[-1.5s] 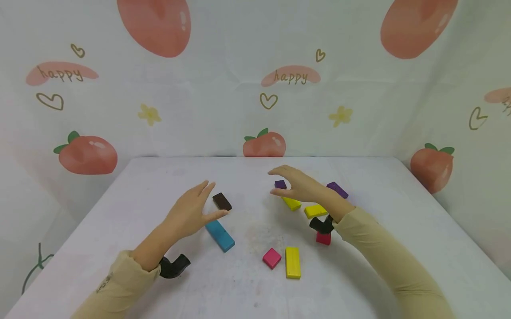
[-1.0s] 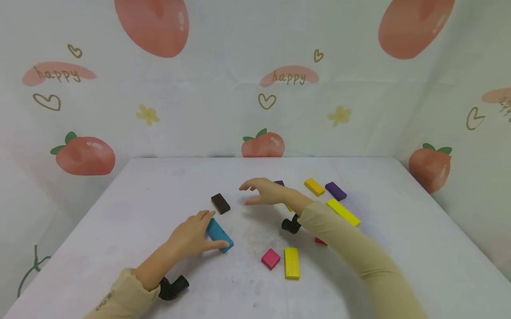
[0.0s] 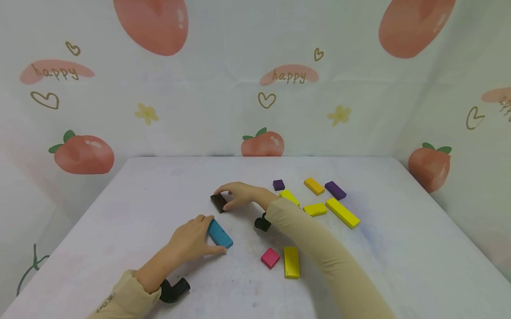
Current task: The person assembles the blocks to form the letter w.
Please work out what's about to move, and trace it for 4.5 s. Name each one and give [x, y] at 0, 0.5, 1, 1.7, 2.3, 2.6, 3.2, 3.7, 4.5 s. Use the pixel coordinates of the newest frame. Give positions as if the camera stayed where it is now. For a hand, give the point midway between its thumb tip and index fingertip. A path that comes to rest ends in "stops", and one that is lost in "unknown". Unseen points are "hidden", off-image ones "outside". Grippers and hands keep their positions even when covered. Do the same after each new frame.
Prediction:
blue rectangular block: [220, 234] [223, 228] [226, 225] stops
left hand: [215, 237] [219, 229] [221, 224] stops
right hand: [216, 203] [216, 200] [216, 197] [215, 195] [213, 199] [213, 199] [214, 198] [214, 197] [248, 201]

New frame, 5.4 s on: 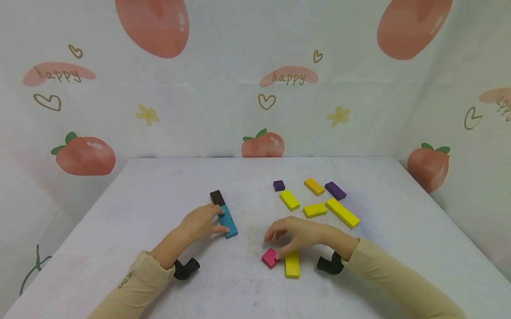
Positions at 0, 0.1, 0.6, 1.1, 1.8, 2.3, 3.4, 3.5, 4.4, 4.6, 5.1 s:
pink square block: [271, 258] [271, 258] [271, 258] [269, 255] [262, 236] [254, 226] [246, 234] stops
right hand: [268, 251] [268, 253] [268, 259] [267, 256] [260, 237] [253, 228] [245, 237] [245, 237] [245, 240] stops

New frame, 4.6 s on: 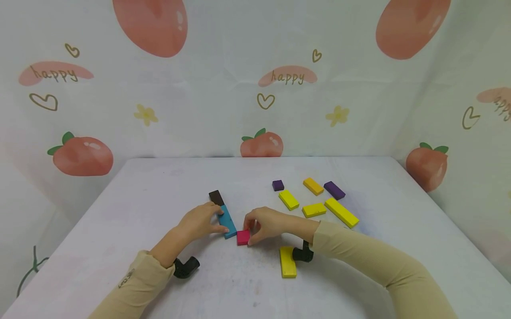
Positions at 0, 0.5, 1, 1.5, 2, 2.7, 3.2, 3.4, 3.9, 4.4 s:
yellow rectangular block: [287, 262] [287, 262] [287, 262] [287, 262] [287, 262] [285, 255] [281, 236] [279, 232] [272, 225] [266, 221]
right hand: [243, 240] [243, 241] [257, 232] [277, 252] [280, 264] [279, 259] [277, 238] [275, 234] [267, 226] [261, 223]

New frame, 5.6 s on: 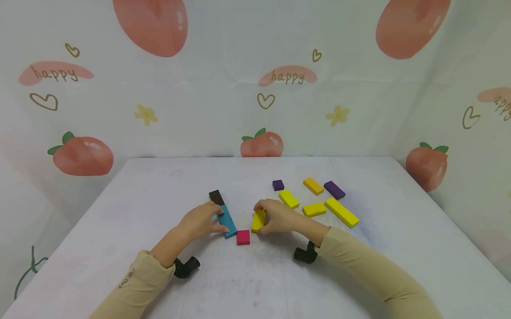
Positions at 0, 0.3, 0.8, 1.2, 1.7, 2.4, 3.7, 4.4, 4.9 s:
yellow rectangular block: [289, 199] [289, 199] [289, 199] [289, 199] [289, 199] hidden [287, 200] [282, 199] [274, 200]
right hand: [253, 223] [252, 223] [251, 223] [250, 223] [250, 223] [266, 209] [283, 200] [277, 200] [269, 200]

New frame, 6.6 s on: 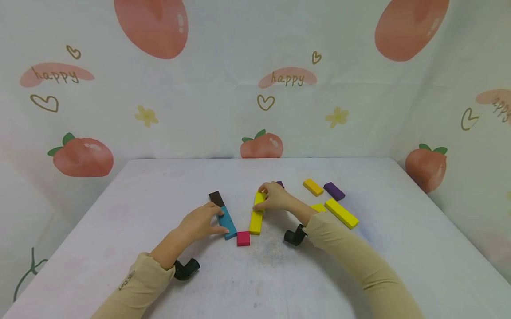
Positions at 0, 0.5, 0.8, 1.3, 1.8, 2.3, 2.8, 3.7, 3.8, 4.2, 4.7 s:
right hand: [253, 201] [252, 202] [253, 201] [255, 202] [255, 202] [256, 201] [268, 188] [277, 186] stops

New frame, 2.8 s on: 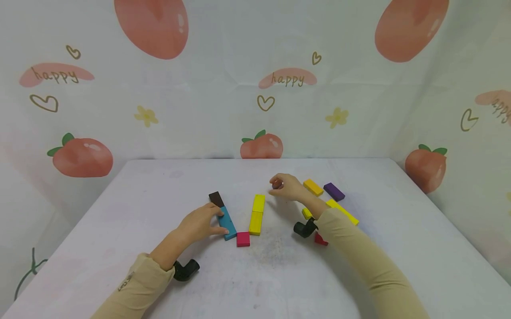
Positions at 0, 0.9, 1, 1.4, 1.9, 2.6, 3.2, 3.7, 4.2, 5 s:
small purple square block: [277, 185] [278, 186] [278, 186] [278, 187] [279, 187] [273, 190] [270, 191] stops

